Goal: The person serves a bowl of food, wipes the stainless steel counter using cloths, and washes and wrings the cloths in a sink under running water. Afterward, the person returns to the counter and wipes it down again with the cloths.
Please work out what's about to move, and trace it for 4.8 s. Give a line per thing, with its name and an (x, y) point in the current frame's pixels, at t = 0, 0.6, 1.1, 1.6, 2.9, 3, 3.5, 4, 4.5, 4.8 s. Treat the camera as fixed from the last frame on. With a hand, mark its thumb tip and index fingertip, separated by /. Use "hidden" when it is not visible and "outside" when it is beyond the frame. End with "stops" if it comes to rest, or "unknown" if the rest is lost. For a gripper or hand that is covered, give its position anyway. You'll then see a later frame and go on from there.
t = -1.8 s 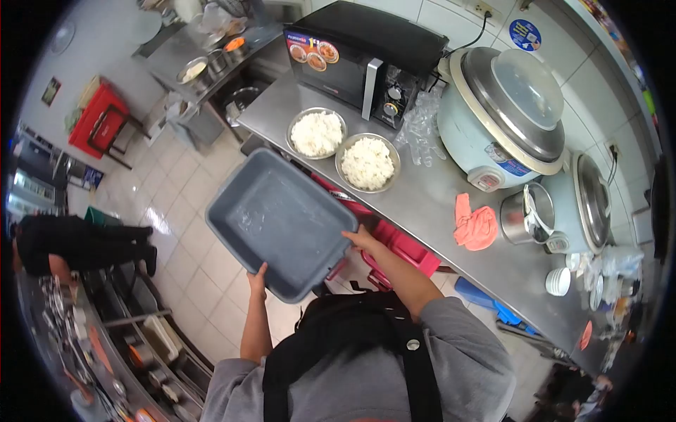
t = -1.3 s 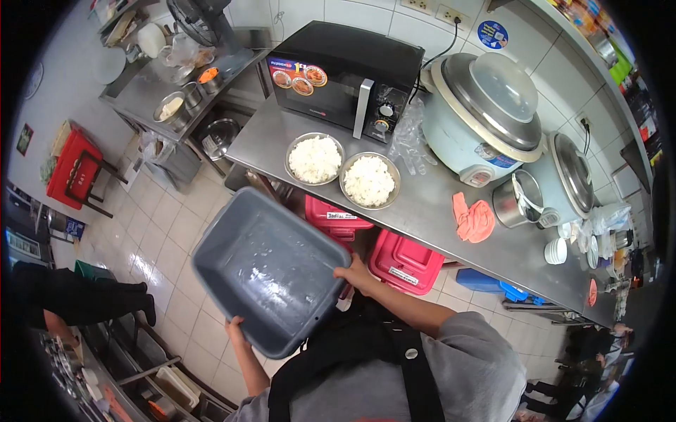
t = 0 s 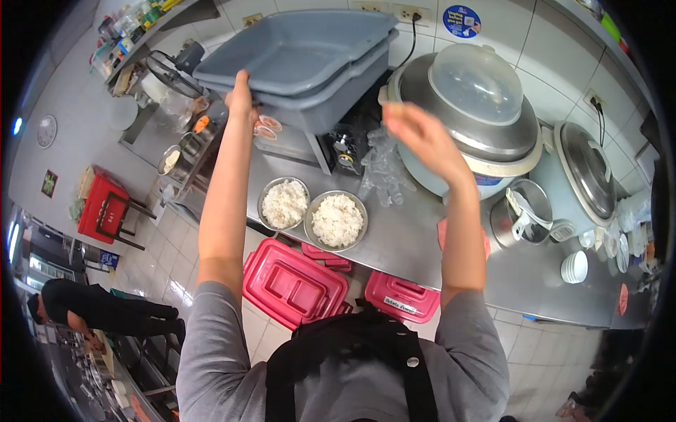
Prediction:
metal bowl of rice: (336, 220) (336, 220) (336, 220) (336, 220) (301, 272) (310, 264) (352, 214) stops
pink cloth: (444, 234) (444, 234) (444, 234) (444, 234) (344, 225) (362, 223) (473, 266) (473, 220) (487, 287) (359, 294)
left hand: (244, 69)/(248, 75) (280, 149)/(260, 131) (300, 260)/(299, 252) (315, 265)/(316, 258) (287, 291)/(290, 284) (293, 283)/(296, 277) (334, 238)/(342, 236) (363, 317)/(364, 324) (314, 392)/(310, 386) (288, 402)/(288, 400)
right hand: (391, 124)/(393, 107) (394, 194)/(396, 183) (388, 199)/(388, 196) (408, 208)/(410, 205) (343, 243)/(340, 224) (365, 237)/(368, 218) (460, 266)/(485, 259) (461, 230)/(473, 212) (470, 298)/(481, 279) (355, 307)/(351, 297)

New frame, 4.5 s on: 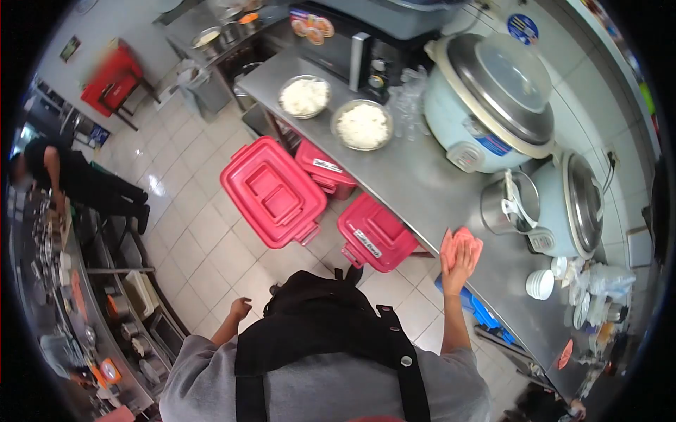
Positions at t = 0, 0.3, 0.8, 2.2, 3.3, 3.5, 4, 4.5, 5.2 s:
pink cloth: (462, 250) (337, 204) (230, 204) (168, 94) (143, 34) (149, 23) (173, 7) outside outside
left hand: (253, 303)/(252, 296) (223, 307)/(224, 306) (163, 246)/(168, 249) (124, 143)/(125, 148) (132, 64)/(134, 65) (143, 41)/(145, 42) outside outside outside
right hand: (443, 252)/(459, 237) (334, 211)/(334, 199) (227, 195)/(227, 197) (162, 92)/(165, 96) (146, 28)/(146, 32) (152, 17)/(152, 20) (176, 1)/(176, 3) outside outside

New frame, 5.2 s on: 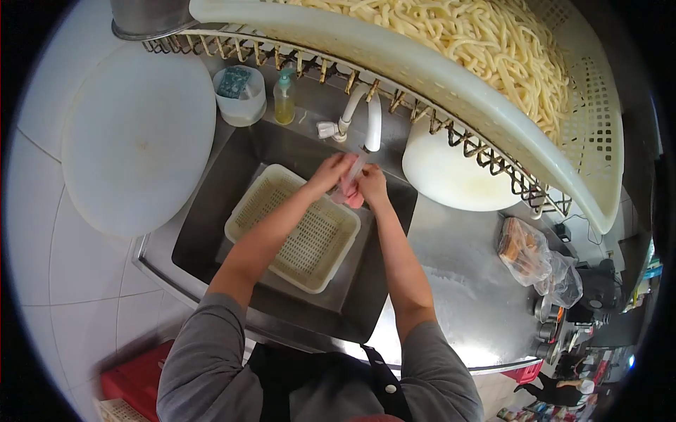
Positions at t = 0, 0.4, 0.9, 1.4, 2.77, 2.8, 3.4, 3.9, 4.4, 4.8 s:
pink cloth: (350, 184) (341, 195) (347, 186) (337, 205) (340, 221) (339, 220) (336, 187) (340, 181) (349, 181) (342, 186)
left hand: (347, 153)/(348, 151) (354, 164)/(360, 153) (352, 153)/(357, 142) (339, 183)/(340, 177) (341, 168)/(347, 176) (338, 168)/(345, 177) (353, 155)/(354, 154) (322, 166)/(331, 187) (333, 149)/(355, 160) (344, 151)/(359, 167)
right hand: (355, 170)/(351, 165) (353, 162)/(357, 154) (358, 173)/(360, 169) (331, 172)/(338, 171) (340, 166)/(343, 174) (338, 167)/(340, 174) (341, 189)/(335, 179) (344, 176)/(344, 166) (352, 167)/(352, 158) (334, 180)/(346, 170)

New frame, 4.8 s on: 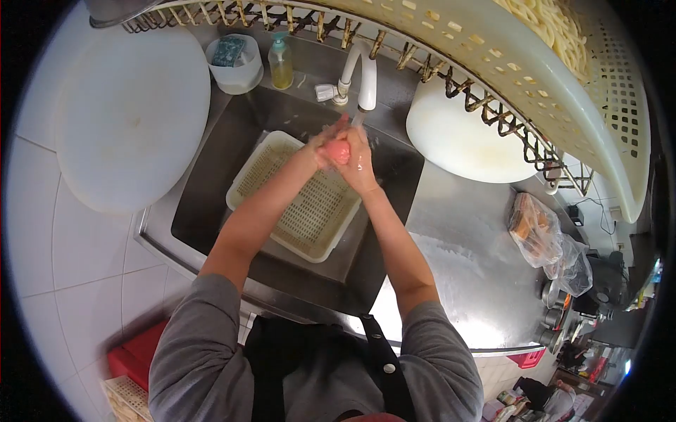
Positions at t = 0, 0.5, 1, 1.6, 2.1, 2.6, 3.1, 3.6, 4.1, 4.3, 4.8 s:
pink cloth: (338, 150) (347, 151) (341, 156) (347, 143) (344, 142) (348, 152) (345, 150) (343, 149) (344, 149) (354, 157) (359, 200)
left hand: (341, 112)/(358, 129) (354, 132)/(352, 125) (340, 149)/(342, 133) (331, 145)/(335, 135) (344, 156)/(333, 133) (341, 148)/(341, 132) (335, 124)/(351, 134) (330, 108)/(319, 100) (325, 93)/(318, 85) (333, 120)/(323, 115) (367, 200)/(363, 200)
right hand: (328, 143)/(341, 132) (354, 128)/(346, 125) (353, 142)/(349, 140) (361, 114)/(353, 108) (351, 110)/(342, 103) (376, 137)/(353, 132) (331, 146)/(345, 140) (359, 138)/(348, 133) (361, 139)/(350, 136) (368, 142)/(360, 143) (361, 183)/(352, 178)

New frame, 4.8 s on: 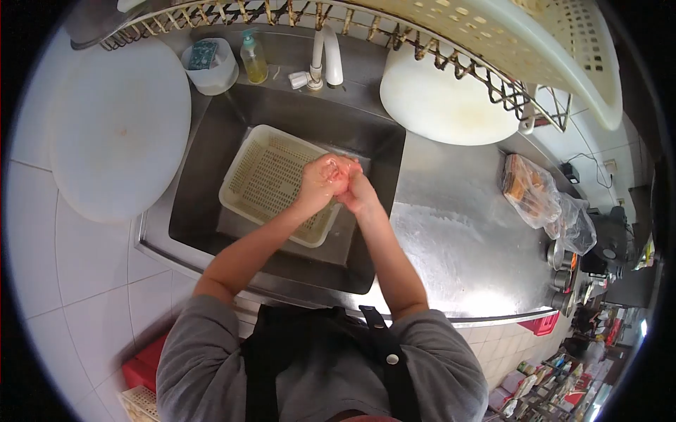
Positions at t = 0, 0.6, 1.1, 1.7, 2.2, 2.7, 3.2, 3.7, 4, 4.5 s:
pink cloth: (341, 173) (312, 224) (341, 241) (382, 264) (464, 349) (483, 401) (501, 386) (516, 398) (540, 380) (541, 372)
left hand: (347, 171)/(342, 170) (334, 253)/(334, 250) (343, 259)/(342, 254) (369, 269)/(375, 252) (455, 351)/(458, 342) (475, 397)/(477, 391) (508, 389)/(507, 384) (530, 387)/(534, 378) (547, 365)/(547, 364) (551, 359)/(551, 358)
right hand: (342, 157)/(333, 155) (307, 224)/(285, 220) (314, 224)/(303, 221) (396, 272)/(378, 258) (474, 356)/(475, 348) (493, 405)/(490, 404) (501, 392)/(499, 383) (509, 408)/(508, 407) (532, 393)/(537, 388) (532, 386)/(532, 385)

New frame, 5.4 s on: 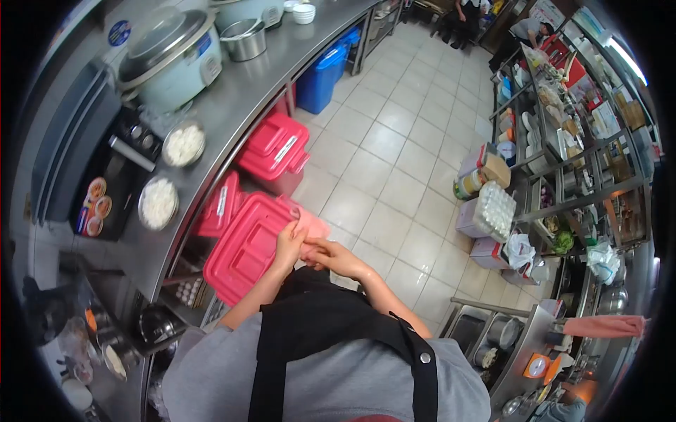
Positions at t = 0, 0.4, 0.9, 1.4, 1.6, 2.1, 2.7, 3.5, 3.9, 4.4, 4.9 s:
pink cloth: (309, 229) (418, 141) (423, 52) (405, 31) (401, 12) (351, 4) outside outside stops
left hand: (306, 223)/(308, 221) (406, 154)/(415, 147) (325, 125)/(321, 122) (361, 50)/(362, 50) (374, 23)/(375, 23) (357, 5)/(357, 4) outside outside stops
right hand: (313, 248)/(307, 244) (426, 149)/(412, 143) (430, 48)/(423, 46) (410, 23)/(403, 22) (402, 6)/(397, 7) (346, 6)/(342, 1) outside outside outside outside outside

